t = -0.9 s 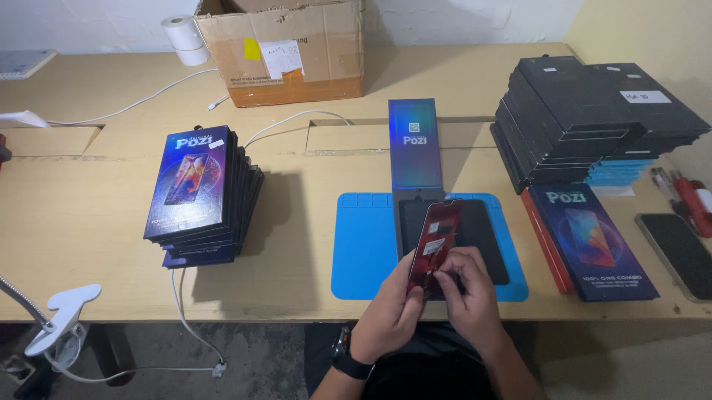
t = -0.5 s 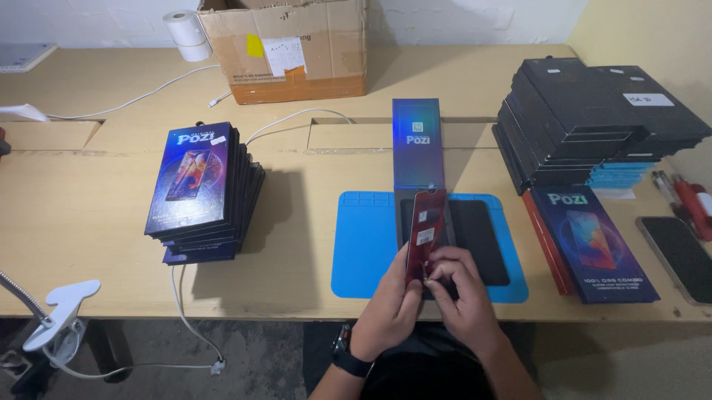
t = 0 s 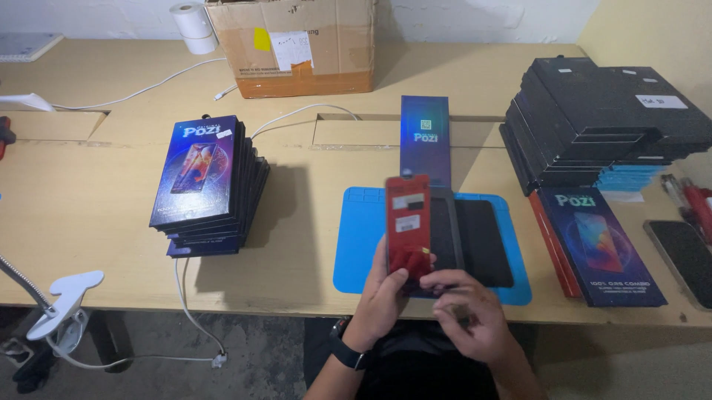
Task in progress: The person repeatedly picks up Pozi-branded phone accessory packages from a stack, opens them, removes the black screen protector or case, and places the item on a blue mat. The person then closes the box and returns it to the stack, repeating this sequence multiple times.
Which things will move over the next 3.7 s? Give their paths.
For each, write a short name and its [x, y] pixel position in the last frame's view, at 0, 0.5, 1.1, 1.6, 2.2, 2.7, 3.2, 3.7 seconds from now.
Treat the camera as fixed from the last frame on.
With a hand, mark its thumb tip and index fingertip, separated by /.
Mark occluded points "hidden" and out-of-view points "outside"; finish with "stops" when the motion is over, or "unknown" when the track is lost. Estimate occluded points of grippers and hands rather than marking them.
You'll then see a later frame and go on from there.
red phone display with flex cable: [408, 232] [392, 233] [387, 231] [381, 229] [400, 236] [428, 254] [435, 254] [421, 246]
left hand: [406, 268]/[403, 228] [403, 288]/[389, 225] [379, 283]/[383, 227] [375, 272]/[377, 224] [414, 301]/[400, 239] [426, 312]/[420, 250] [434, 301]/[438, 255] [422, 272]/[426, 251]
right hand: [435, 311]/[434, 305] [422, 327]/[414, 299] [423, 358]/[406, 337] [431, 377]/[421, 354] [440, 357]/[429, 337] [447, 289]/[455, 267] [438, 297]/[438, 292] [436, 287]/[448, 252]

